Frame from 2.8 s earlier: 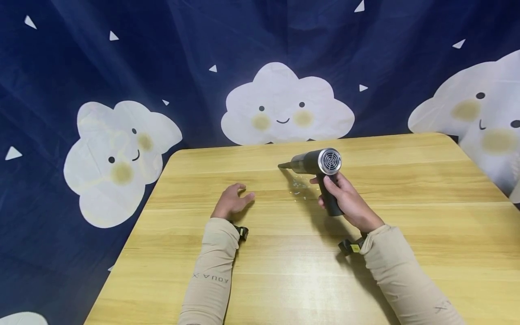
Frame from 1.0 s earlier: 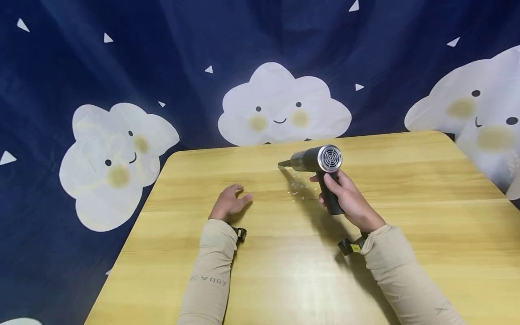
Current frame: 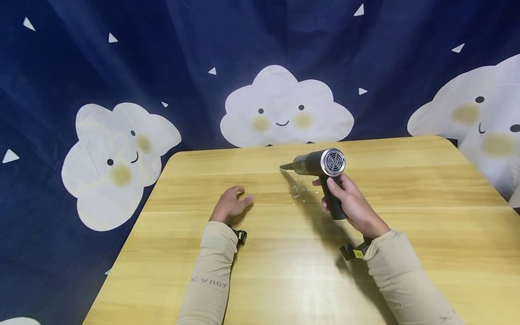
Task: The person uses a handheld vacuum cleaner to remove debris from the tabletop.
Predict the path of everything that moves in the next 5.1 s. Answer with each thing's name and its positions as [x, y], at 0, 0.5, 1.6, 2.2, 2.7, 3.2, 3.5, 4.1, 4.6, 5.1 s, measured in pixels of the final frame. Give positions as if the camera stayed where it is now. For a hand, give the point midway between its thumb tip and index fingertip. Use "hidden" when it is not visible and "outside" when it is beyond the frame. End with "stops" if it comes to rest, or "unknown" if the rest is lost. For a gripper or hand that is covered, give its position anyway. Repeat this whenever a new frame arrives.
black handheld vacuum cleaner: [324, 170] [325, 169] [329, 168] [330, 168] [331, 167] [332, 167] stops
right hand: [322, 175] [324, 175] [326, 173] [327, 173] [329, 172] [331, 172] stops

